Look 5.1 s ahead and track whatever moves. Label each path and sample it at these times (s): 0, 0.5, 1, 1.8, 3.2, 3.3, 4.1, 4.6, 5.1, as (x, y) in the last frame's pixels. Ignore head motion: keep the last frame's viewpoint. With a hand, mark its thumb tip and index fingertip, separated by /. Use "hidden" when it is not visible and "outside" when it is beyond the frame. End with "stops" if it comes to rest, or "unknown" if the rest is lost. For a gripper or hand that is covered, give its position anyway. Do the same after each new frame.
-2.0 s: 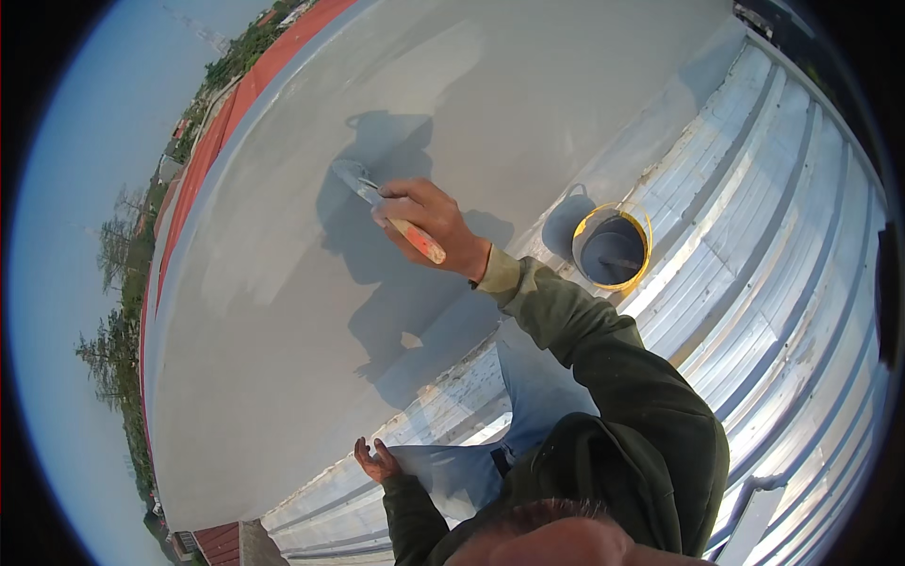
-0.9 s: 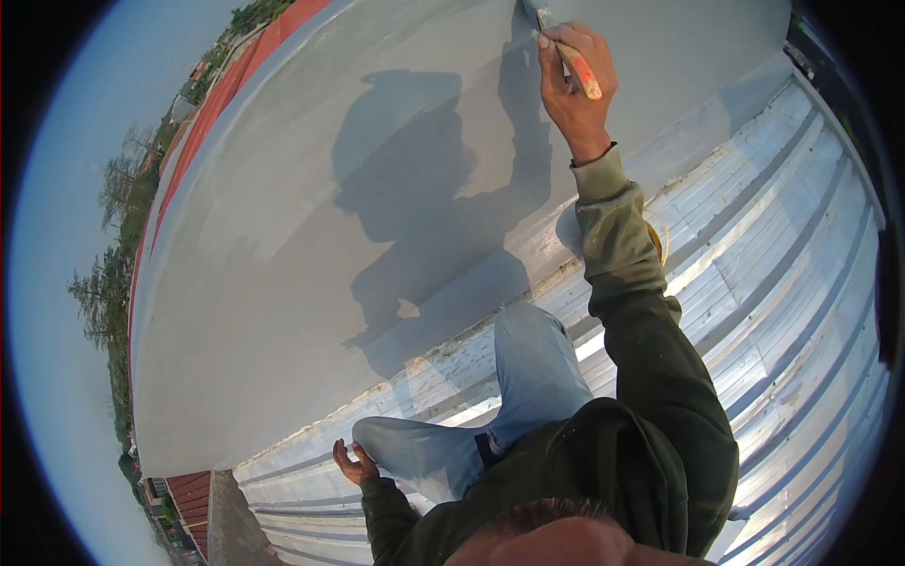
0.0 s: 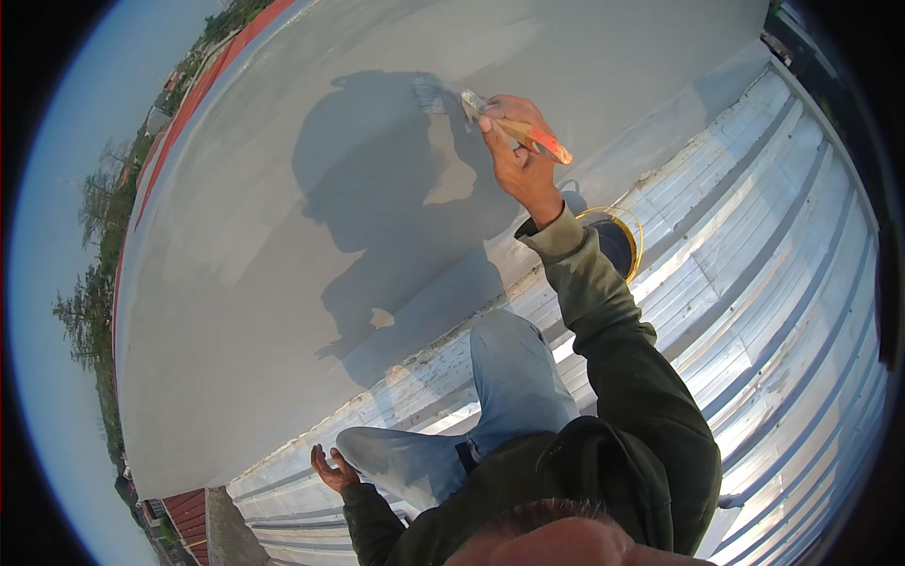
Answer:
paintbrush with orange-tipped wooden handle: (495, 120) (423, 163) (505, 71) (294, 293) (610, 245) (625, 251) (624, 269) (443, 226) (510, 170)
left hand: (333, 451)/(319, 446) (328, 459)/(317, 455) (335, 473)/(324, 470) (336, 467)/(325, 461) (322, 449)/(313, 441) (322, 443)/(312, 435) (320, 428)/(309, 418) (318, 446)/(308, 437) (320, 457)/(309, 449)
right hand: (482, 124)/(489, 115) (429, 155)/(430, 149) (492, 71)/(495, 64) (300, 306)/(283, 302) (604, 239)/(609, 239) (627, 249)/(626, 248) (641, 288)/(635, 282) (463, 230)/(461, 216) (503, 177)/(512, 168)

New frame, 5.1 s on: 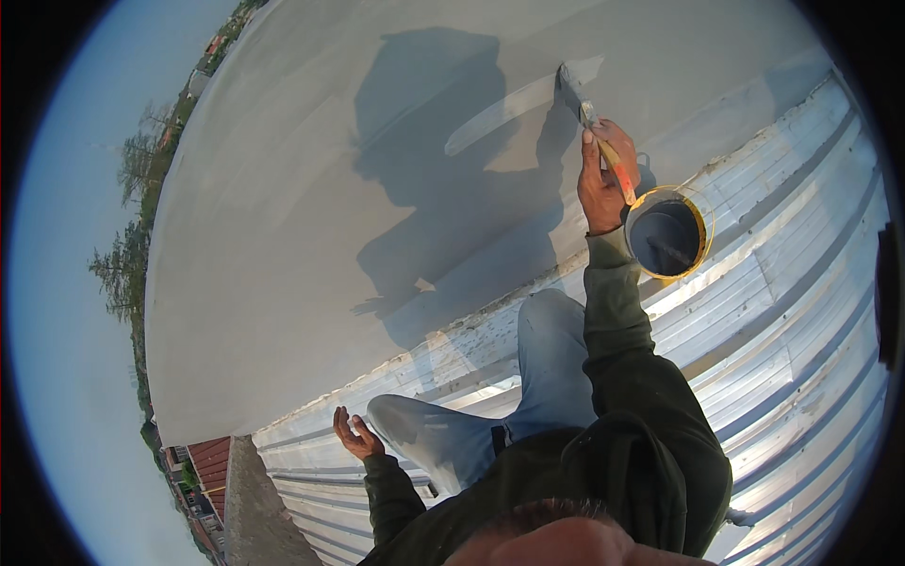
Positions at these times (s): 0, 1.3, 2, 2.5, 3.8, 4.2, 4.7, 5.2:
paintbrush with orange-tipped wooden handle: (594, 130) (646, 85) (602, 94) (609, 73) (693, 71) (515, 193) (581, 162) (643, 123)
left hand: (352, 418)/(342, 409) (349, 435)/(339, 428) (350, 444)/(341, 438) (346, 437)/(336, 430) (351, 432)/(339, 423) (355, 413)/(343, 404) unknown
right hand: (586, 137)/(596, 128) (638, 86)/(648, 81) (582, 101)/(593, 92) (608, 77)/(614, 71) (688, 70)/(692, 66) (510, 206)/(515, 198) (572, 167)/(578, 162) (635, 124)/(641, 118)

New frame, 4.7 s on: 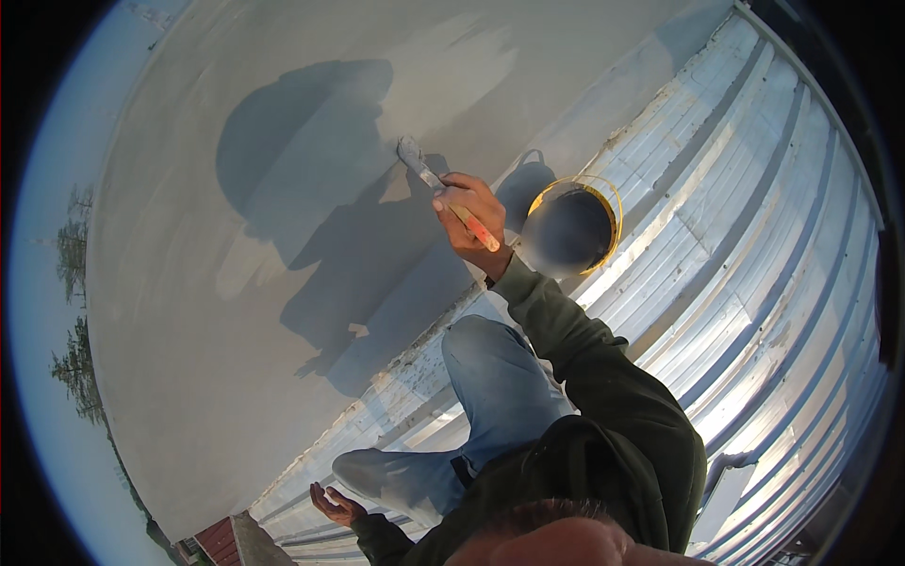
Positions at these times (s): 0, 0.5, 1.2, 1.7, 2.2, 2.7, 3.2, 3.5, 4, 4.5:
paintbrush with orange-tipped wooden handle: (445, 194) (506, 129) (334, 315) (353, 283) (356, 250) (345, 218) (316, 354) (413, 237) (366, 287) (399, 283)
right hand: (438, 202)/(442, 196) (499, 132)/(503, 124) (342, 327)/(329, 328) (353, 295)/(341, 292) (349, 258)/(346, 252) (332, 226)/(325, 222) (329, 371)/(316, 368) (416, 246)/(414, 243) (374, 297)/(366, 295) (410, 283)/(405, 282)

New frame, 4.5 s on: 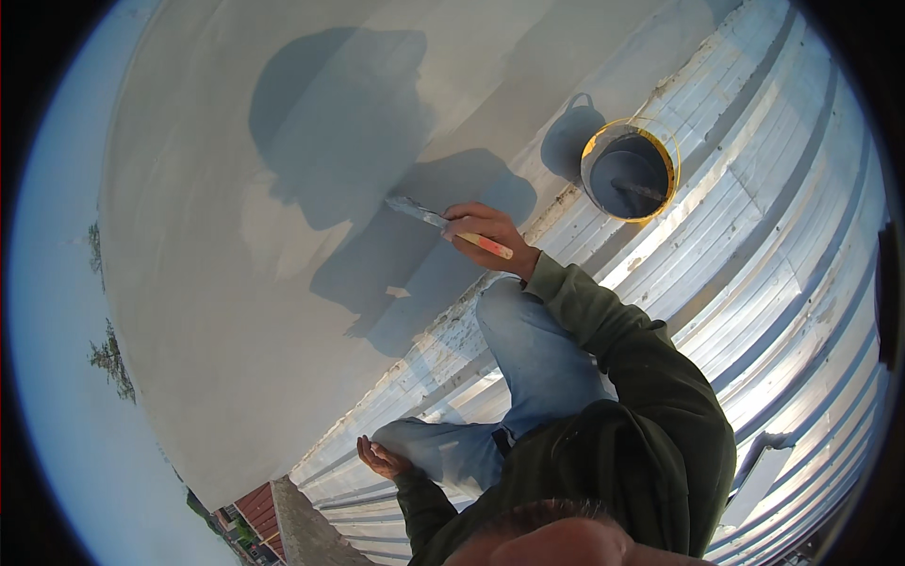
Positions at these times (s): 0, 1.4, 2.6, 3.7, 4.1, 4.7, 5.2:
paintbrush with orange-tipped wooden handle: (448, 226) (653, 157) (670, 185) (537, 149) (488, 208) (522, 176) (449, 235)
left hand: (372, 446)/(363, 437) (376, 434)/(365, 425) (373, 427)/(363, 416) (355, 454)/(346, 444) (357, 447)/(348, 438) (363, 443)/(353, 432) (366, 448)/(355, 437)
right hand: (460, 227)/(456, 225) (650, 149)/(651, 145) (676, 185)/(673, 181) (537, 156)/(542, 147) (497, 207)/(497, 200) (527, 176)/(530, 171) (465, 238)/(463, 237)

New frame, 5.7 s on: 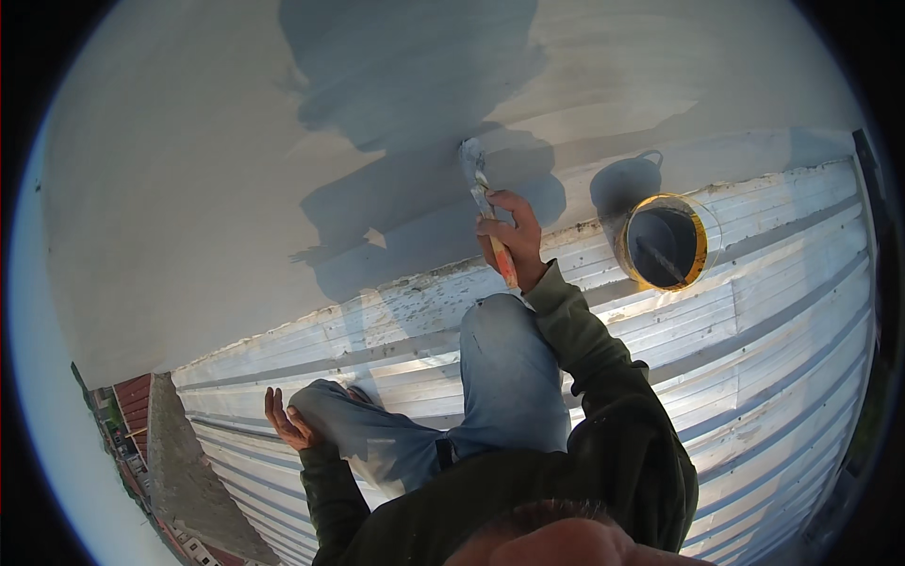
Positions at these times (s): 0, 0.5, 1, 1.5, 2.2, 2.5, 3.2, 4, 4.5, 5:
paintbrush with orange-tipped wooden handle: (488, 212) (622, 169) (494, 206) (465, 224) (627, 181) (575, 206) (599, 181) (577, 202) (544, 213) (503, 219)
right hand: (485, 221)/(486, 222) (598, 179)/(603, 180) (501, 219)/(498, 213) (475, 240)/(472, 237) (604, 188)/(609, 184) (566, 211)/(569, 209) (595, 182)/(599, 180) (563, 213)/(562, 210) (536, 229)/(535, 222) (505, 234)/(505, 229)

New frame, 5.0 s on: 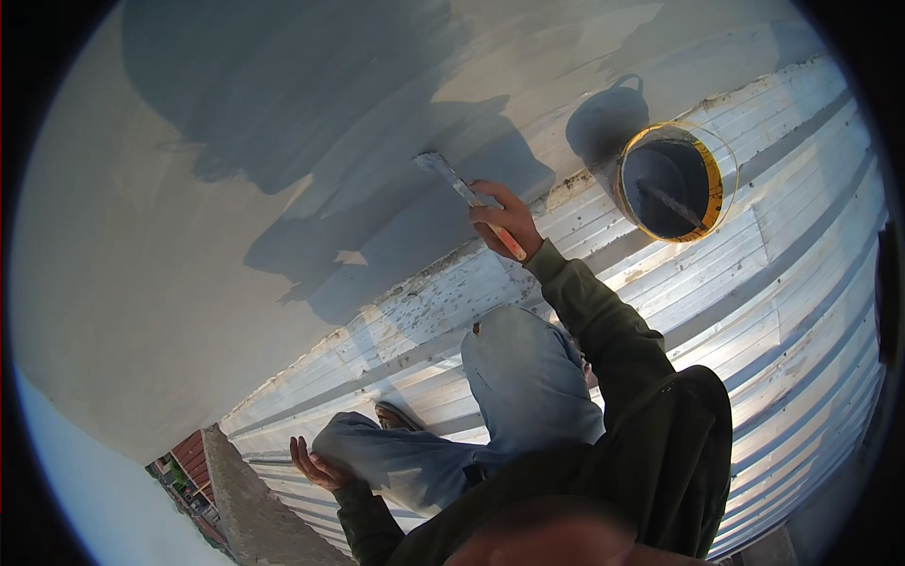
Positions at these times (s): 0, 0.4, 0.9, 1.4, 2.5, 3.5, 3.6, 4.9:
paintbrush with orange-tipped wooden handle: (474, 204) (439, 235) (559, 141) (560, 159) (607, 107) (593, 114) (544, 165) (640, 79)
left hand: (310, 456)/(301, 438) (310, 449)/(300, 430) (310, 448)/(300, 429) (309, 450)/(299, 432) (305, 442)/(294, 425) (307, 441)/(298, 426) (309, 444)/(299, 428) (303, 429)/(296, 416)
right hand: (482, 220)/(478, 216) (459, 237)/(452, 238) (557, 151)/(558, 147) (554, 158)/(557, 155) (587, 116)/(589, 116) (588, 117)/(590, 118) (560, 155)/(561, 157) (627, 92)/(632, 90)

